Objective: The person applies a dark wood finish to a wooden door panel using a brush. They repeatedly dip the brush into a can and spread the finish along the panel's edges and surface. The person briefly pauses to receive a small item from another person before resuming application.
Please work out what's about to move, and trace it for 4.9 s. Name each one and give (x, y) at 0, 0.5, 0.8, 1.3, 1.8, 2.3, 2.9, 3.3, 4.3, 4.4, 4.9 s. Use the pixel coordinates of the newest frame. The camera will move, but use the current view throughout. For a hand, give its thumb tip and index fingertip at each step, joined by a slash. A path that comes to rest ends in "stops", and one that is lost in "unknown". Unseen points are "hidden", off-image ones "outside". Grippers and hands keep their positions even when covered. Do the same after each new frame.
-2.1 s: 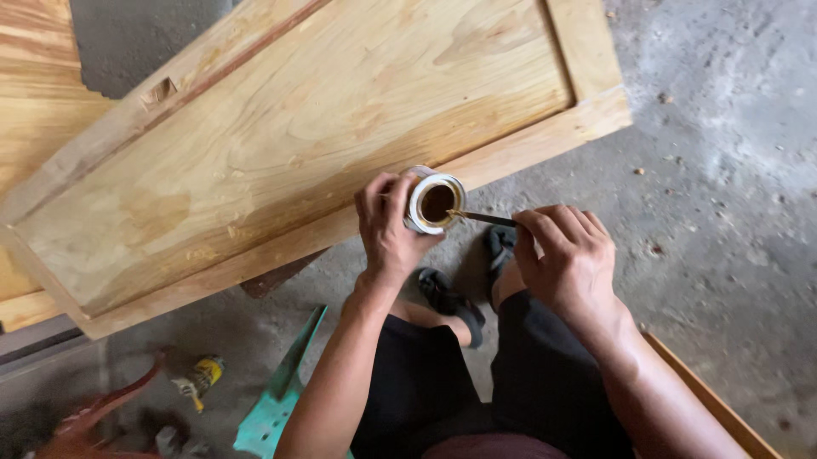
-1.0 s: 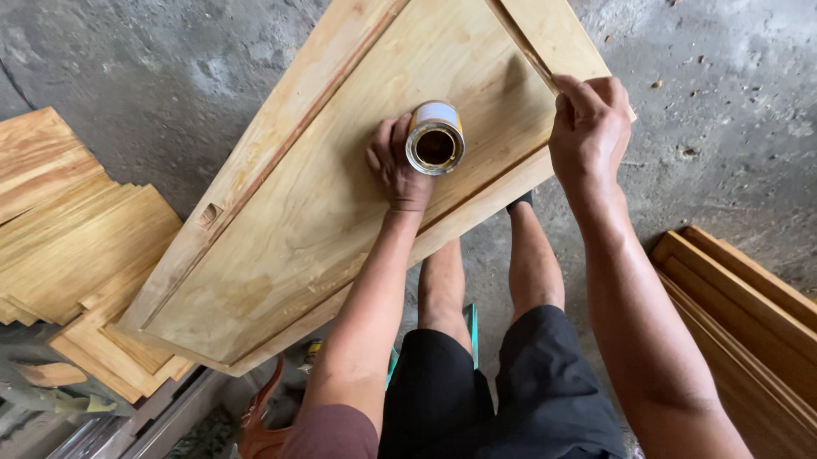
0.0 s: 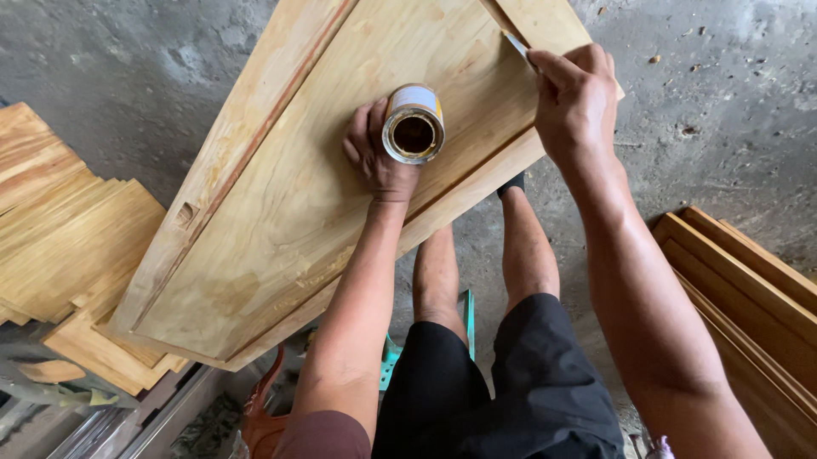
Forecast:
small tin can of wood finish: (414, 124) (408, 112) (418, 109) (408, 101) (418, 103) (414, 107) (419, 108) stops
thin metal knife blade: (522, 51) (473, 134) (430, 113) (483, 116) (500, 69) (501, 70) (520, 96) (517, 90) (507, 73) (499, 67) hidden
left hand: (420, 128)/(382, 101) (433, 127)/(378, 87) (432, 127)/(384, 85) (434, 125)/(378, 77) (433, 111)/(381, 78) (427, 108)/(379, 80) (433, 116)/(384, 81) (432, 111)/(389, 80) (440, 115)/(385, 79) stops
right hand: (553, 75)/(538, 59) (522, 147)/(498, 129) (457, 138)/(450, 111) (523, 124)/(519, 124) (531, 100)/(516, 79) (529, 103)/(515, 80) (540, 120)/(528, 97) (537, 118)/(525, 94) (531, 105)/(520, 73) (525, 103)/(509, 71) (545, 82)/(528, 71)

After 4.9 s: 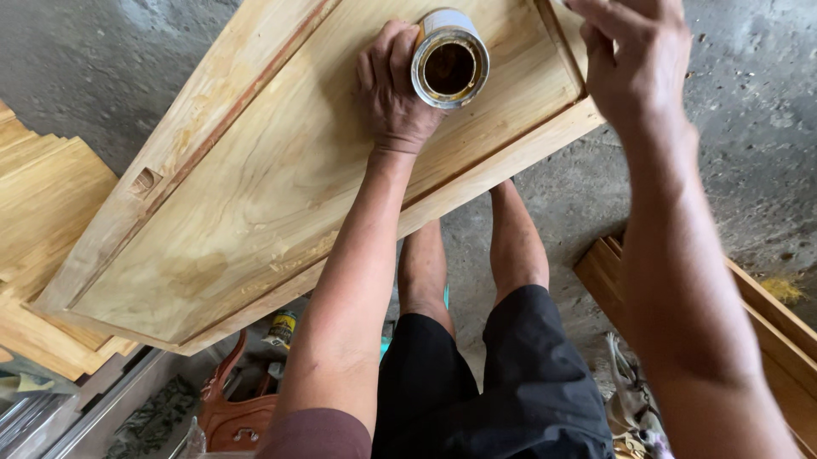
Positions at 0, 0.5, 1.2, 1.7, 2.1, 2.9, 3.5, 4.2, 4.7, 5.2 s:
thin metal knife blade: hidden hidden (539, 18) (553, 28) (565, 37) (552, 8) (557, 2) (507, 44) (470, 76) (481, 75)
right hand: (597, 29)/(579, 14) (587, 37)/(563, 17) (568, 47)/(552, 10) (580, 25)/outside (610, 62)/(579, 55) (569, 41)/(560, 12) (574, 18)/outside (575, 23)/(560, 16) (522, 105)/(517, 77) (521, 83)/(528, 87)

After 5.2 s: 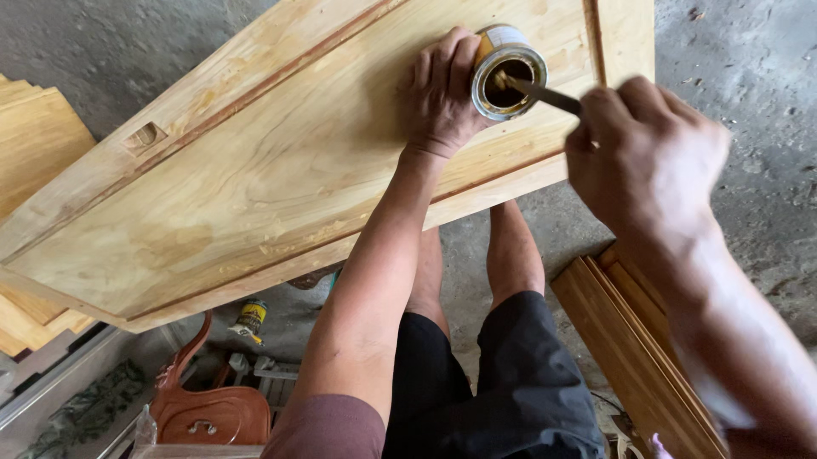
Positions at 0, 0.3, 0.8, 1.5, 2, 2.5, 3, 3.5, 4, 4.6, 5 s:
thin metal knife blade: (551, 97) (610, 86) (585, 19) (582, 35) (591, 60) (599, 84) (606, 106) (621, 124) (607, 95) (604, 117) (602, 114)
right hand: (589, 113)/(595, 118) (652, 120)/(646, 114) (609, 54)/(598, 21) (592, 61)/(588, 31) (593, 23)/(589, 25) (617, 13)/(614, 22) (624, 132)/(614, 109) (630, 149)/(627, 126) (630, 141)/(624, 115) (609, 154)/(608, 134) (609, 146)/(605, 127)

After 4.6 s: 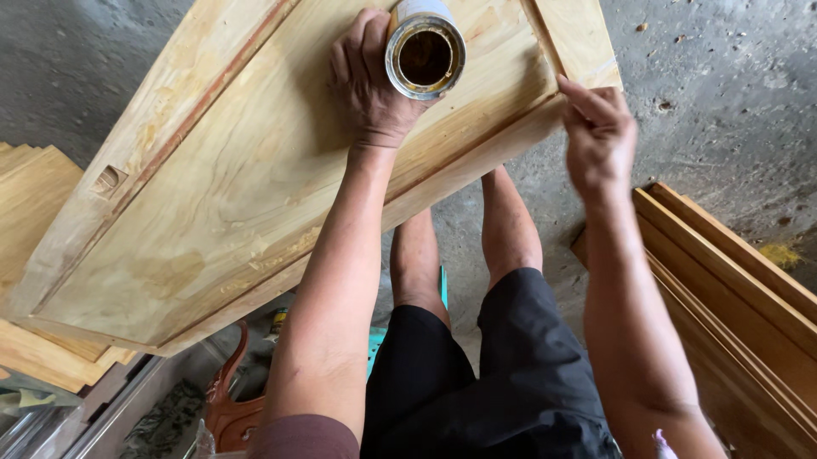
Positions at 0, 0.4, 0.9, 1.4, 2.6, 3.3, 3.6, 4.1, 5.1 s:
small tin can of wood finish: (424, 50) (422, 51) (423, 52) (421, 52) (421, 64) (429, 81) (347, 234) (321, 275) (245, 280)
thin metal knife blade: (553, 66) (549, 64) (570, 77) (554, 68) (572, 110) (509, 159) (485, 200) (473, 243) (331, 199)
left hand: (452, 61)/(384, 15) (451, 63)/(386, 18) (446, 64)/(381, 16) (444, 62)/(386, 15) (444, 67)/(384, 25) (441, 116)/(384, 52) (375, 232)/(318, 218) (349, 298)/(290, 303) (258, 267)/(235, 279)
right hand: (568, 105)/(560, 84) (566, 96)/(555, 78) (585, 105)/(578, 80) (572, 102)/(561, 76) (606, 130)/(586, 124) (520, 175)/(509, 159) (506, 216)/(494, 198) (490, 254)/(484, 245) (352, 203)/(336, 204)

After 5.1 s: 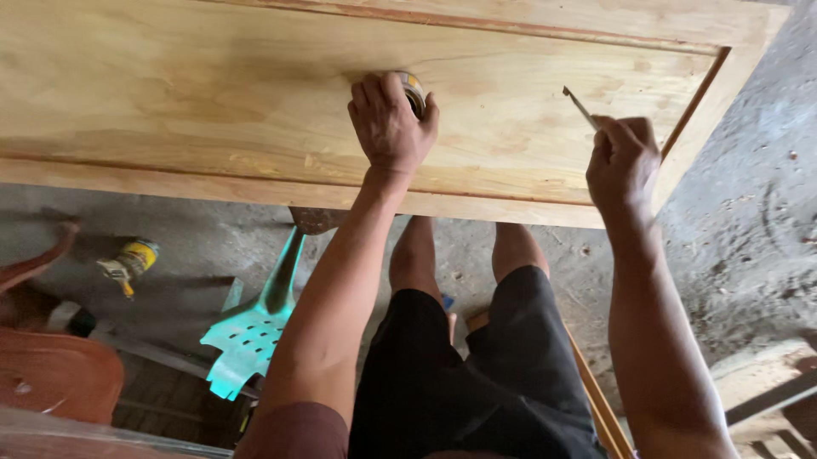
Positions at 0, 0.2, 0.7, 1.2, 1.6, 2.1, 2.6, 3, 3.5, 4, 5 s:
small tin can of wood finish: (406, 94) (410, 89) (406, 76) (409, 72) (413, 70) (415, 66) (412, 69) (407, 71) (402, 83) (402, 86) (398, 94)
thin metal knife blade: (586, 113) (605, 71) (623, 39) (624, 31) (632, 30) (629, 26) (684, 41) (588, 24) (553, 23) (538, 17) (553, 26)
left hand: (430, 97)/(400, 82) (426, 87)/(402, 77) (426, 72)/(396, 67) (424, 74)/(395, 65) (427, 74)/(397, 56) (424, 72)/(395, 50) (425, 71)/(396, 53) (419, 73)/(390, 57) (414, 80)/(390, 61) (413, 83)/(388, 60) (413, 83)/(389, 74)
right hand: (602, 131)/(594, 121) (630, 87)/(615, 79) (654, 40)/(630, 47) (657, 33)/(636, 39) (654, 33)/(647, 36) (680, 23)/(656, 34) (718, 41)/(705, 42) (621, 21)/(606, 18) (587, 24)/(571, 25) (576, 21)/(556, 22) (581, 22)/(562, 19)

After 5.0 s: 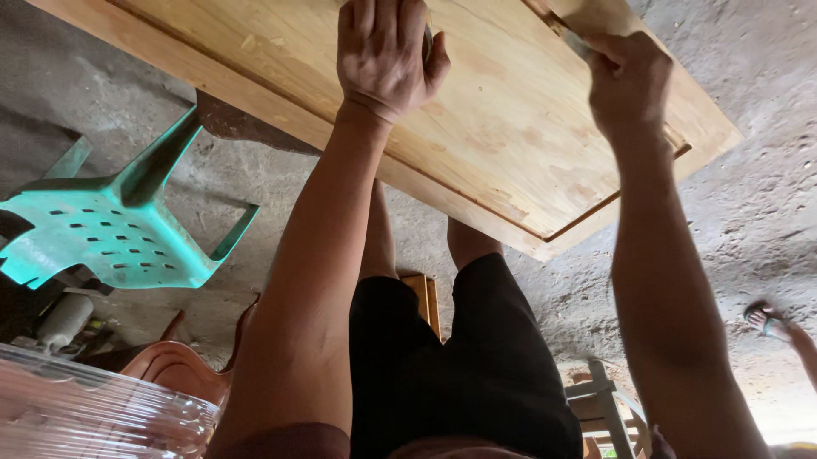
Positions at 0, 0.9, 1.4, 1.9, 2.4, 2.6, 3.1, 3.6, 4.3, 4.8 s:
small tin can of wood finish: (425, 41) (440, 75) (447, 91) stops
thin metal knife blade: (577, 45) (523, 162) (600, 279) (640, 303) (598, 269) (620, 261) (629, 304) (638, 327) (657, 331) (666, 318)
light blue folded banknote: hidden hidden outside (742, 254) (307, 318) (336, 258) (331, 271) hidden hidden hidden
left hand: (433, 38)/(415, 14) (450, 63)/(443, 32) outside (788, 325)/(809, 284) (311, 342)/(300, 307) (312, 277)/(313, 257) (314, 270)/(316, 237) (317, 308)/(326, 298) (343, 334)/(345, 317) (334, 278)/(339, 265)
right hand: (602, 52)/(589, 41) (535, 177)/(535, 165) (607, 299)/(611, 286) (641, 320)/(650, 307) (619, 303)/(608, 276) (611, 308)/(603, 284) (623, 339)/(604, 311) (627, 364)/(608, 333) (652, 362)/(629, 333) (651, 346)/(634, 324)

